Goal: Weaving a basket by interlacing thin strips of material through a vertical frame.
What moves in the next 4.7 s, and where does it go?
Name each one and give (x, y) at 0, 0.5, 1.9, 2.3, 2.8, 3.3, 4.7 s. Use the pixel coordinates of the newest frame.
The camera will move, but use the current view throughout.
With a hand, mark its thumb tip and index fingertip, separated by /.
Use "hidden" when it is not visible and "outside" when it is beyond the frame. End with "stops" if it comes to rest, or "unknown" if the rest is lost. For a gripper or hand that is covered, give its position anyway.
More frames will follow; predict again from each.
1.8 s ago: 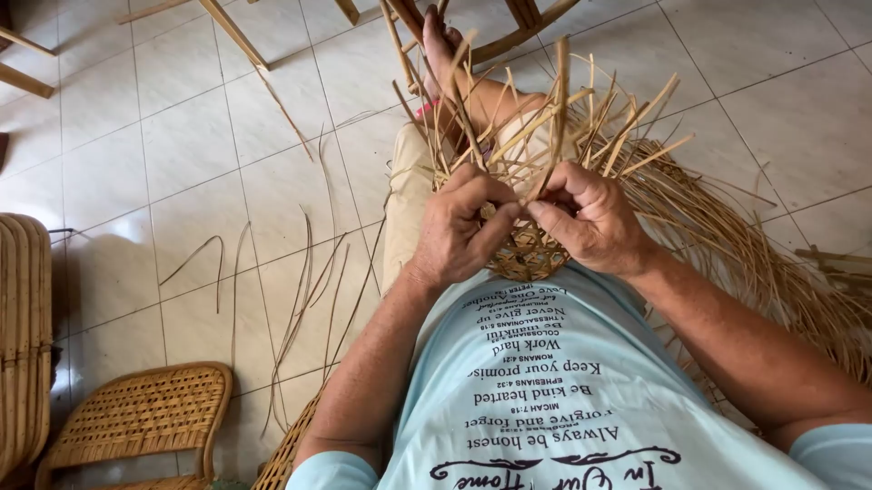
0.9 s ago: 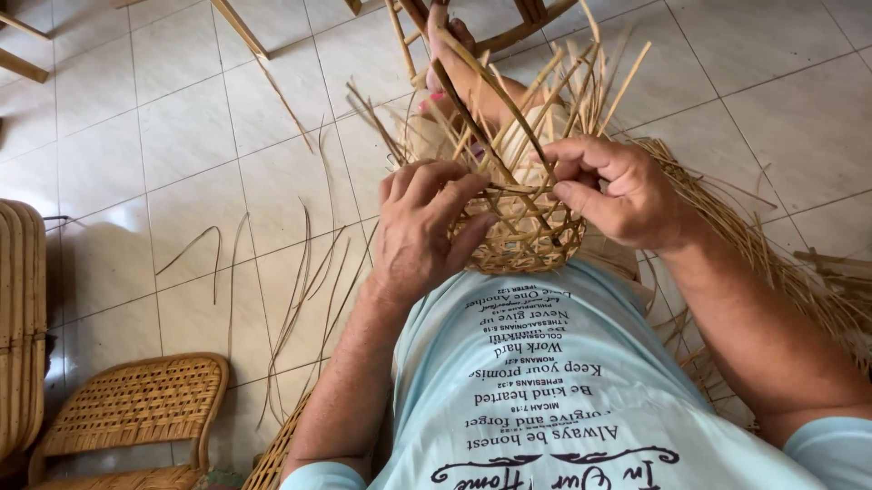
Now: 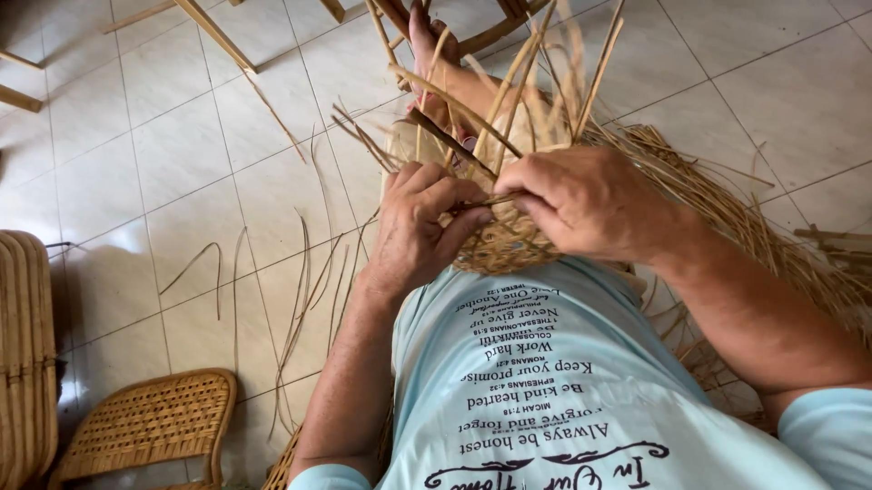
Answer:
partly woven rattan basket: (507, 215) (512, 219) (520, 215) (517, 215) (526, 215) (533, 217) (541, 218)
left hand: (494, 217)/(481, 198) (461, 220)/(459, 212) (492, 138)/(534, 104) (534, 116)/(566, 71) (492, 250)/(488, 237) (504, 278)/(515, 279) (545, 227)/(543, 221)
right hand: (525, 199)/(509, 190) (519, 205)/(519, 207) (519, 211)/(516, 203) (521, 210)/(519, 202) (526, 205)/(529, 206) (523, 204)/(527, 203) (531, 204)/(530, 198)

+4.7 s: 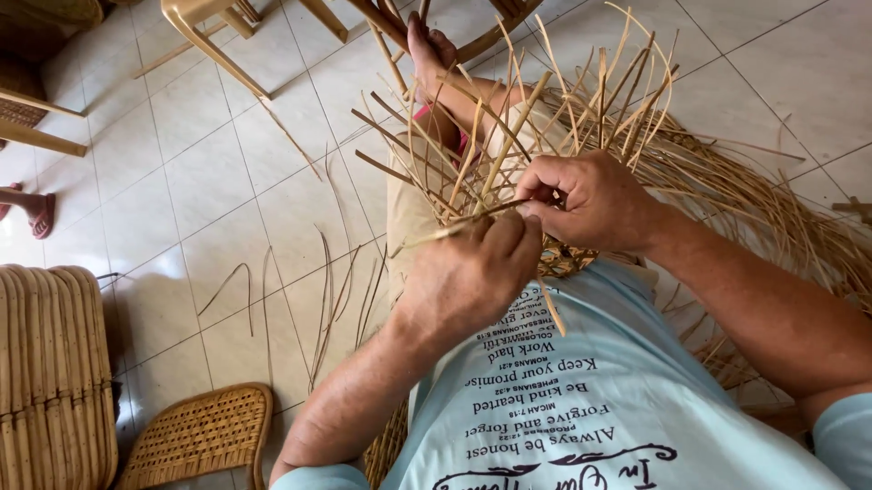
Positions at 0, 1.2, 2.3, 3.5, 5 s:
partly woven rattan basket: (531, 220) (517, 215) (511, 219) (525, 218) (528, 217)
left hand: (532, 231)/(530, 224) (464, 165)/(454, 144) (462, 152)/(450, 143) (465, 173)/(476, 183) (504, 196)/(484, 202)
right hand: (523, 207)/(522, 201) (510, 188)/(539, 211) (496, 198)/(507, 182) (502, 170)/(503, 179) (515, 195)/(516, 196)

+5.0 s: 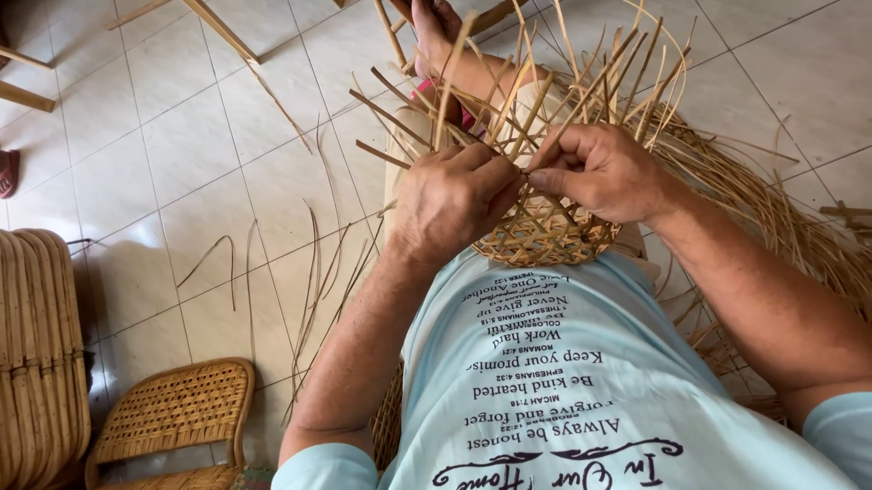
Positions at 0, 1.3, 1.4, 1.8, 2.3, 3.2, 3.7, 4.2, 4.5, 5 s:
left hand: (521, 180)/(500, 185) (487, 162)/(485, 181) (487, 170)/(484, 188) (497, 181)/(513, 179) (507, 196)/(505, 191) (507, 178)/(518, 173) (525, 177)/(511, 176) (524, 166)/(519, 175) (526, 183)/(525, 188) (545, 197)/(532, 197)
right hand: (531, 179)/(531, 181) (538, 189)/(541, 203) (536, 191)/(542, 204) (554, 183)/(561, 199) (541, 203)/(550, 211) (540, 180)/(535, 193) (547, 168)/(536, 196) (562, 190)/(544, 180) (558, 176)/(547, 184) (563, 173)/(554, 183)

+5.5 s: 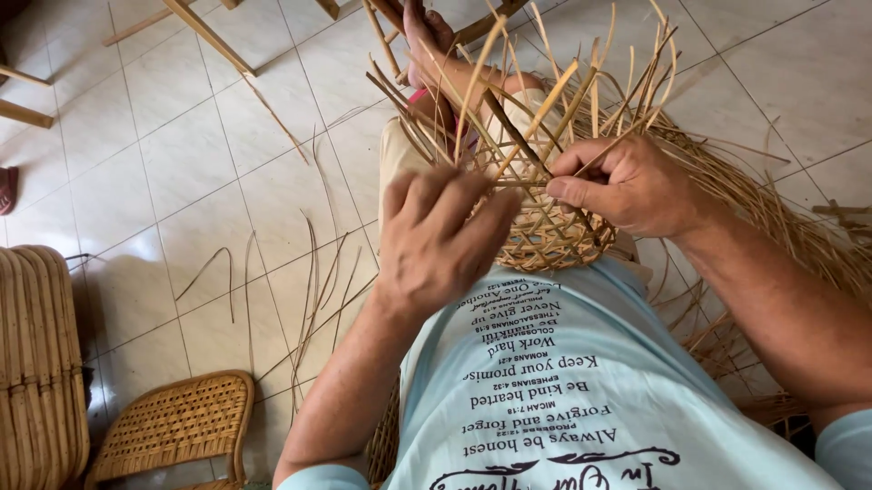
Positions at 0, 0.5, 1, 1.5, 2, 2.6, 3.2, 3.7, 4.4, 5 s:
partly woven rattan basket: (541, 207) (533, 208) (529, 203) (532, 201) (506, 214) (479, 217) (483, 206) (484, 215) (492, 213) (494, 210)
left hand: (513, 205)/(512, 198) (501, 169)/(503, 142) (529, 139)/(524, 159) (541, 157)/(521, 149) (421, 162)/(442, 188) (410, 264)/(424, 167) (260, 314)/(204, 210) (426, 180)/(444, 173) (477, 194)/(481, 181) (483, 203)/(478, 180)
right hand: (556, 187)/(551, 198) (526, 184)/(524, 198) (544, 171)/(547, 178) (545, 163)/(542, 176) (524, 182)/(522, 197) (498, 198)/(497, 200) (508, 188)/(508, 198) (500, 197)/(501, 195) (504, 179)/(488, 189) (505, 186)/(496, 184)

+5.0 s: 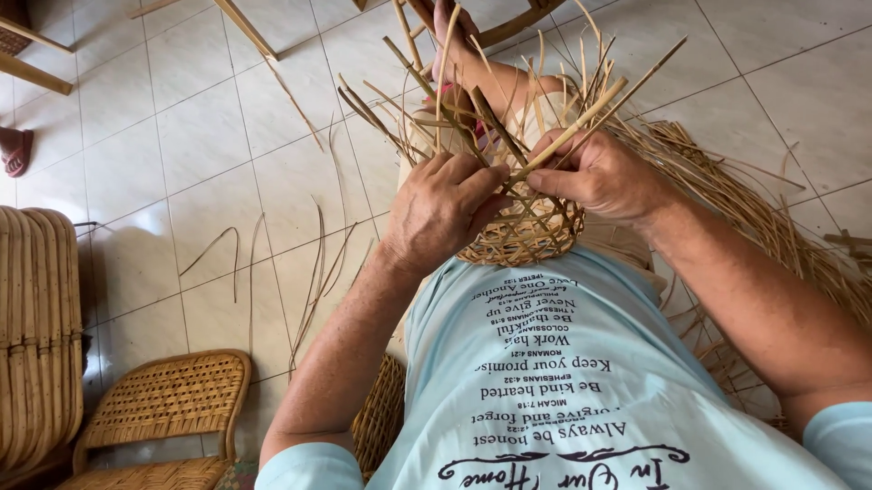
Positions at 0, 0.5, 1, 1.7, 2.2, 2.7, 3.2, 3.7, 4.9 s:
partly woven rattan basket: (518, 206) (522, 207) (526, 206) (523, 204) (526, 196) (539, 188) (543, 194) (524, 200) (512, 197)
left hand: (509, 197)/(506, 174) (524, 184)/(511, 184) (522, 176)/(511, 181) (510, 193)/(512, 172) (509, 194)/(506, 152) (507, 213)/(492, 191) (514, 217)/(504, 170) (491, 204)/(483, 157) (493, 274)/(505, 248)
right hand: (531, 183)/(522, 181) (538, 184)/(519, 174) (542, 183)/(536, 173) (559, 174)/(545, 165) (562, 162)/(550, 132) (630, 137)/(647, 96) (747, 198)/(718, 188) (546, 160)/(539, 137) (529, 165)/(513, 146)

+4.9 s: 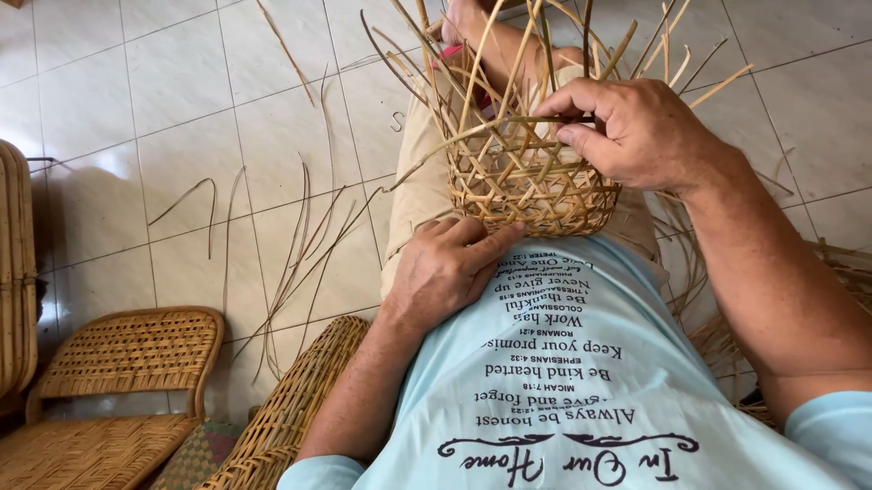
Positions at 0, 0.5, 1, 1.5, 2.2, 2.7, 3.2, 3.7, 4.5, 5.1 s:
partly woven rattan basket: (533, 169) (535, 174) (542, 176) (559, 148) (545, 179) (540, 178) (544, 183) (554, 187) (546, 185) (547, 191)
left hand: (504, 249)/(521, 223) (504, 228)/(508, 177) (515, 171)/(511, 116) (512, 240)/(522, 220) (516, 173)/(512, 122) (431, 151)/(385, 193) (538, 231)/(532, 197) (531, 115)/(562, 96) (555, 123)/(530, 124) (534, 228)/(522, 219)
right hand: (555, 136)/(541, 113) (563, 142)/(538, 118) (559, 142)/(541, 119) (615, 102)/(602, 80) (573, 150)/(564, 137) (564, 150)/(556, 140) (561, 155)/(552, 144) (563, 156)/(555, 140) (555, 157)/(550, 146) (546, 157)/(539, 164)

